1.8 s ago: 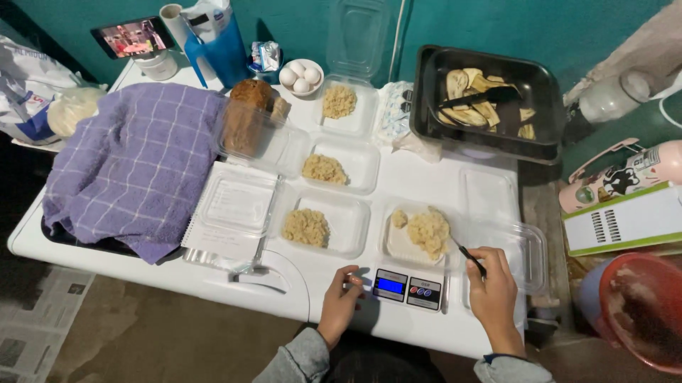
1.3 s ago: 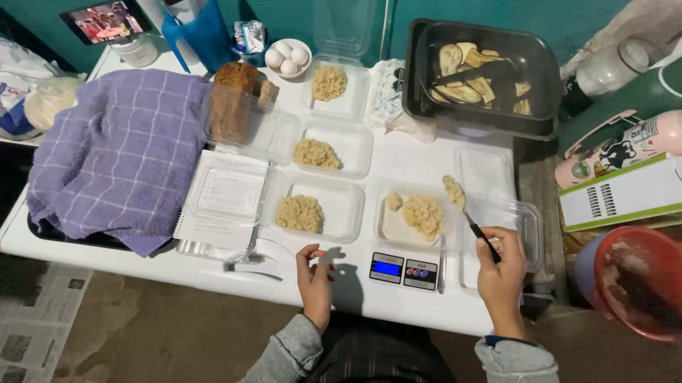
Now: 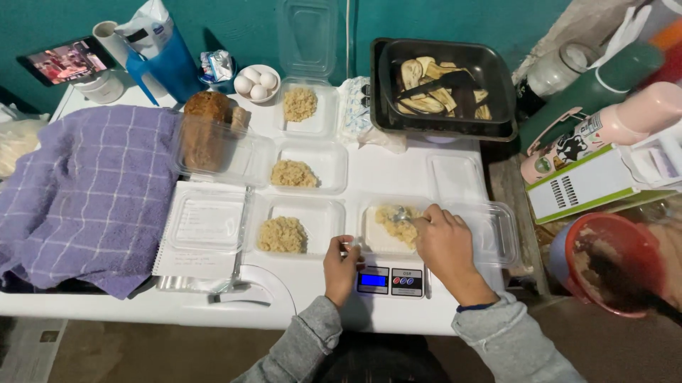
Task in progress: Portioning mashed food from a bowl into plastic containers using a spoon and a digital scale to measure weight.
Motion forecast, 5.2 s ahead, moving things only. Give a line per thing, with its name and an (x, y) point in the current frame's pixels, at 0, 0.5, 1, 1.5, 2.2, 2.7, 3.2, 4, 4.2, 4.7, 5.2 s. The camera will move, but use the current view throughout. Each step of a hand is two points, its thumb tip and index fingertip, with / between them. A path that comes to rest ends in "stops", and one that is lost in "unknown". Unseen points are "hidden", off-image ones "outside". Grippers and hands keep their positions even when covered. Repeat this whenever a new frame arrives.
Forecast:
large spoon with black handle: (416, 218) (423, 234) (434, 234) (438, 227) (406, 253) (405, 252) (402, 253) (405, 244) (404, 244) (399, 239) (397, 241)
small all-metal spoon: (427, 283) (427, 283) (427, 283) (427, 283) (431, 278) (442, 296) (443, 307) (465, 302) (448, 276) (441, 297) (438, 278)
left hand: (358, 247)/(353, 239) (358, 248)/(353, 240) (358, 251)/(351, 243) (396, 260)/(391, 250) (410, 261)/(415, 262) (409, 262)/(415, 263) (407, 260)/(413, 263) (407, 261)/(397, 261) (405, 257)/(396, 259) (397, 251)/(390, 247) (397, 251)/(389, 250)
right hand: (423, 234)/(418, 228) (436, 246)/(436, 234) (449, 245)/(447, 232) (454, 243)/(448, 236) (429, 306)/(435, 271) (434, 307)/(446, 312) (439, 310)/(448, 313) (460, 314)/(463, 311) (450, 288)/(452, 279) (442, 310)/(443, 307) (440, 312)/(432, 291)

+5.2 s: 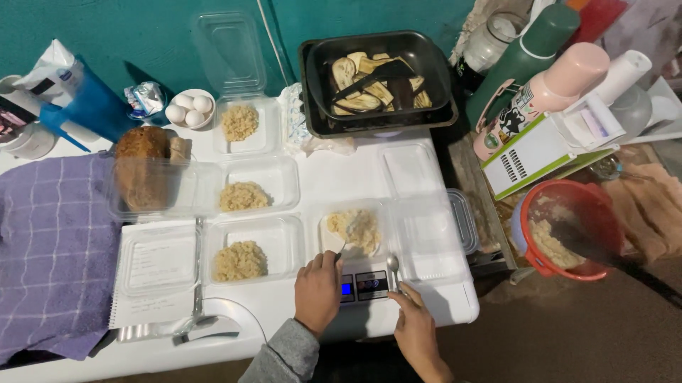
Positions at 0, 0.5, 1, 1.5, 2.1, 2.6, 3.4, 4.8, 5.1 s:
large spoon with black handle: (340, 252) (342, 251) (341, 252) (412, 253) (627, 233) outside (590, 251) (593, 238) (605, 237)
small all-metal spoon: (395, 278) (395, 261) (397, 275) stops
black plastic serving ladle: (613, 260) (613, 260) (613, 260) (613, 260) (590, 261) (583, 249) (535, 247) (530, 253) (540, 266)
left hand: (341, 263)/(334, 262) (340, 265)/(335, 263) (342, 270)/(338, 269) (423, 280)/(411, 259) (609, 311)/(617, 283) (610, 284)/(627, 265) (558, 246)/(553, 242) (556, 259)/(542, 251) (578, 297)/(549, 255)
right hand: (402, 312)/(392, 292) (396, 294)/(392, 284) (384, 296)/(386, 291) (426, 272)/(412, 263) (642, 252)/(621, 246) outside (599, 248)/(593, 247) (611, 249)/(601, 242) (627, 249)/(614, 238)

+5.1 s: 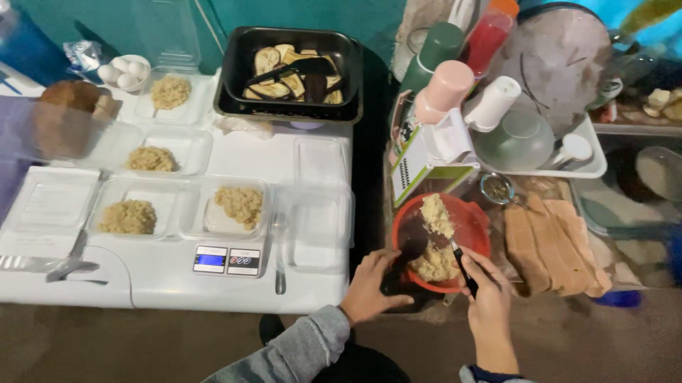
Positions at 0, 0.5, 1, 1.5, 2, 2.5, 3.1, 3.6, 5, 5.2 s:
large spoon with black handle: (454, 246) (299, 207) (247, 217) (250, 217) (249, 214) (245, 207) (242, 209) (287, 206) (462, 282) (464, 287)
black plastic serving ladle: (399, 266) (423, 266) stops
left hand: (409, 296)/(396, 254) (306, 324)/(314, 291) (224, 305)/(234, 286) (214, 307)/(229, 289) (213, 305)/(227, 288) (212, 304)/(227, 289) (212, 305)/(227, 290) (216, 309)/(235, 293) (397, 246)/(384, 217) (395, 246)/(386, 215)
right hand: (467, 260)/(463, 249) (307, 228)/(310, 216) (253, 230)/(252, 220) (254, 231)/(254, 221) (253, 228)/(255, 217) (250, 224)/(252, 213) (244, 224)/(247, 215) (291, 226)/(292, 216) (456, 302)/(468, 298) (458, 304)/(469, 297)

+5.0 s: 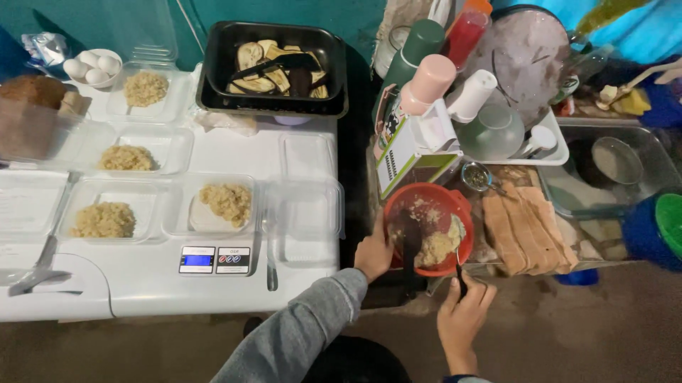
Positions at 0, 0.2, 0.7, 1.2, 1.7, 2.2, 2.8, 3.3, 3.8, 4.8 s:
large spoon with black handle: (458, 262) (460, 267) (450, 276) (451, 274) (483, 254) (463, 220) (244, 188) (230, 197) (232, 198) (238, 195)
left hand: (392, 234)/(377, 207) (389, 235)/(379, 205) (395, 236)/(381, 204) (398, 237)/(383, 204) (397, 235)/(370, 209) (328, 261)/(331, 264) (215, 279)/(233, 279) (172, 279)/(194, 279) (166, 276)/(188, 277) (161, 279)/(185, 280)
right hand: (454, 280)/(465, 276) (455, 283)/(465, 275) (448, 289)/(455, 284) (453, 289)/(459, 284) (490, 266)/(485, 264) (466, 234)/(465, 233) (253, 198)/(258, 184) (240, 204)/(243, 195) (240, 207)/(240, 199) (246, 201)/(245, 194)

